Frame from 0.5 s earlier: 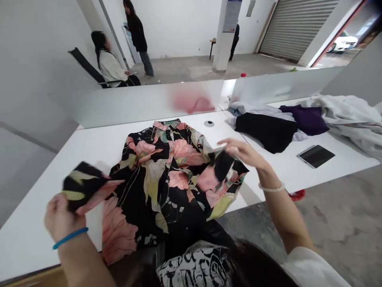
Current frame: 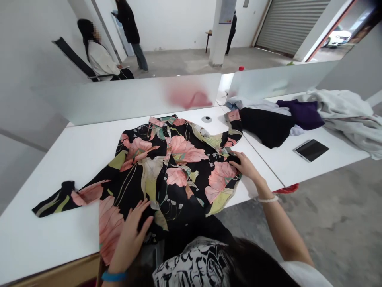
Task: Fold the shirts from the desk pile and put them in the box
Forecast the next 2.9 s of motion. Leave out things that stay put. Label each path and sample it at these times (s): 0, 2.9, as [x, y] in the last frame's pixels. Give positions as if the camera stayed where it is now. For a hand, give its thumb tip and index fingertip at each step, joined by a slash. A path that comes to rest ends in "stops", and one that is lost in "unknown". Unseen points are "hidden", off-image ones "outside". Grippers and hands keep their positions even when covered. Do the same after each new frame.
right hand: [230, 160]/[229, 153] [224, 124]/[225, 121]

